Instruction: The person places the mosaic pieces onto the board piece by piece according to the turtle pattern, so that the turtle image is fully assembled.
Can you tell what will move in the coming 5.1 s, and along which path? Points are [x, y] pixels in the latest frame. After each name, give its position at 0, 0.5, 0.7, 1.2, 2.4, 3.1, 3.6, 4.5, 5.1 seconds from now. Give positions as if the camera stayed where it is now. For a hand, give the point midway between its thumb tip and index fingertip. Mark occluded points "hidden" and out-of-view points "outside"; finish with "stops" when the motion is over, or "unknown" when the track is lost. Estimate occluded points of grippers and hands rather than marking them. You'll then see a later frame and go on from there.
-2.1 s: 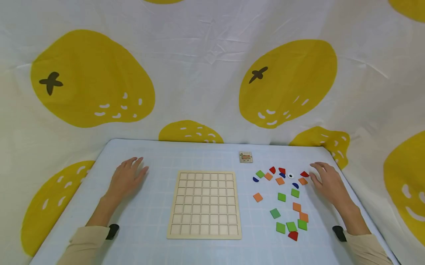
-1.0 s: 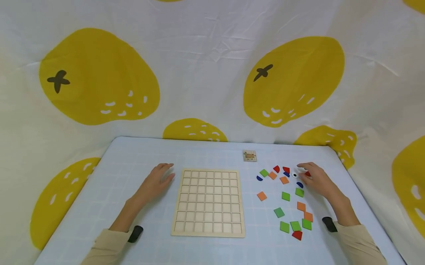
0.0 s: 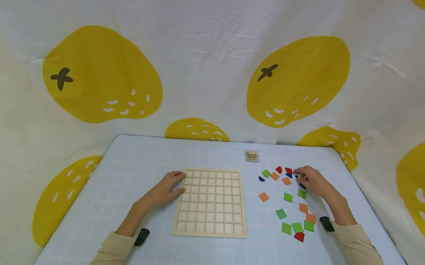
white round eye piece: [297, 176] [297, 177] [297, 179] [294, 178] [265, 167] [244, 165] [229, 166] [203, 172] [191, 179]
right hand: [296, 179] [297, 180] [297, 181] [294, 178] [267, 167] [244, 164] [229, 165] [202, 171] [189, 178]

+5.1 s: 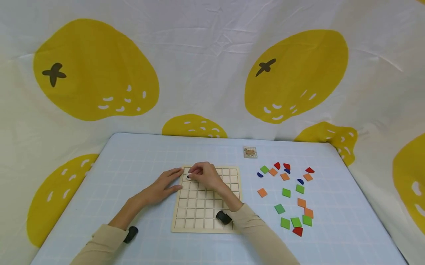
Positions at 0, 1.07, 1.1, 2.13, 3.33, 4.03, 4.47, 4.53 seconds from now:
right hand: [188, 176] [186, 176] [187, 176] [215, 176] [259, 166] [263, 169] [262, 167] [261, 166]

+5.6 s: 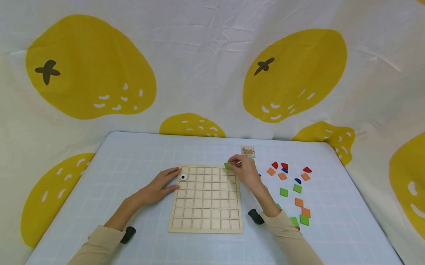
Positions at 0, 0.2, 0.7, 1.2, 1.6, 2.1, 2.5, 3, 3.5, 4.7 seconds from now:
light green square tile: [227, 166] [222, 166] [207, 169] [194, 174] [187, 179] [183, 183] stops
right hand: [227, 165] [221, 166] [206, 170] [193, 173] [187, 178] [183, 182] [182, 184] [184, 184] [195, 181] [238, 176]

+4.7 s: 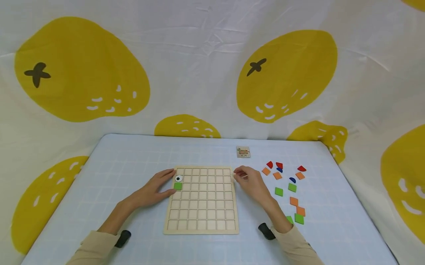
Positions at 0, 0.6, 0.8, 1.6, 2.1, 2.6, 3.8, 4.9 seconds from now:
red quarter-circle tile: [270, 164] [270, 164] [270, 164] [270, 164] [269, 164] [268, 163] [236, 166] [204, 171]
right hand: [233, 176] [252, 178] [260, 176] [271, 166] [269, 165] [267, 165] [235, 167] [203, 171]

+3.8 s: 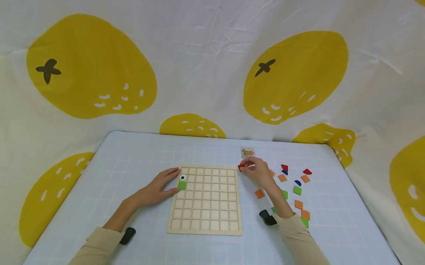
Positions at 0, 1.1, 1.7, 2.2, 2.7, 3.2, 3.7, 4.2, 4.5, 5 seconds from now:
red quarter-circle tile: [241, 167] [209, 171] [196, 174] [191, 177] stops
right hand: [240, 168] [208, 170] [194, 173] [188, 176] [188, 177] [190, 177] [203, 179] [219, 180] [233, 181] [253, 183]

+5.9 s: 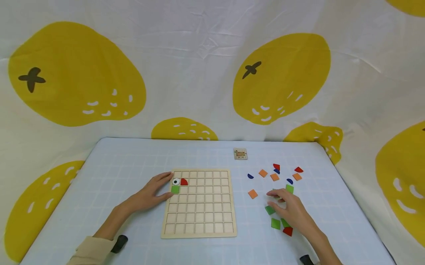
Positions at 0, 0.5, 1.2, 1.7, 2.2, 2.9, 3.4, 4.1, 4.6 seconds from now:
darker green square tile: [270, 210] [269, 209] [262, 203] [250, 194] [237, 188] [217, 183] [203, 181] [187, 186] [183, 188]
right hand: [268, 201] [267, 210] [260, 205] [250, 197] [238, 191] [218, 185] [203, 183] [188, 186] [183, 188]

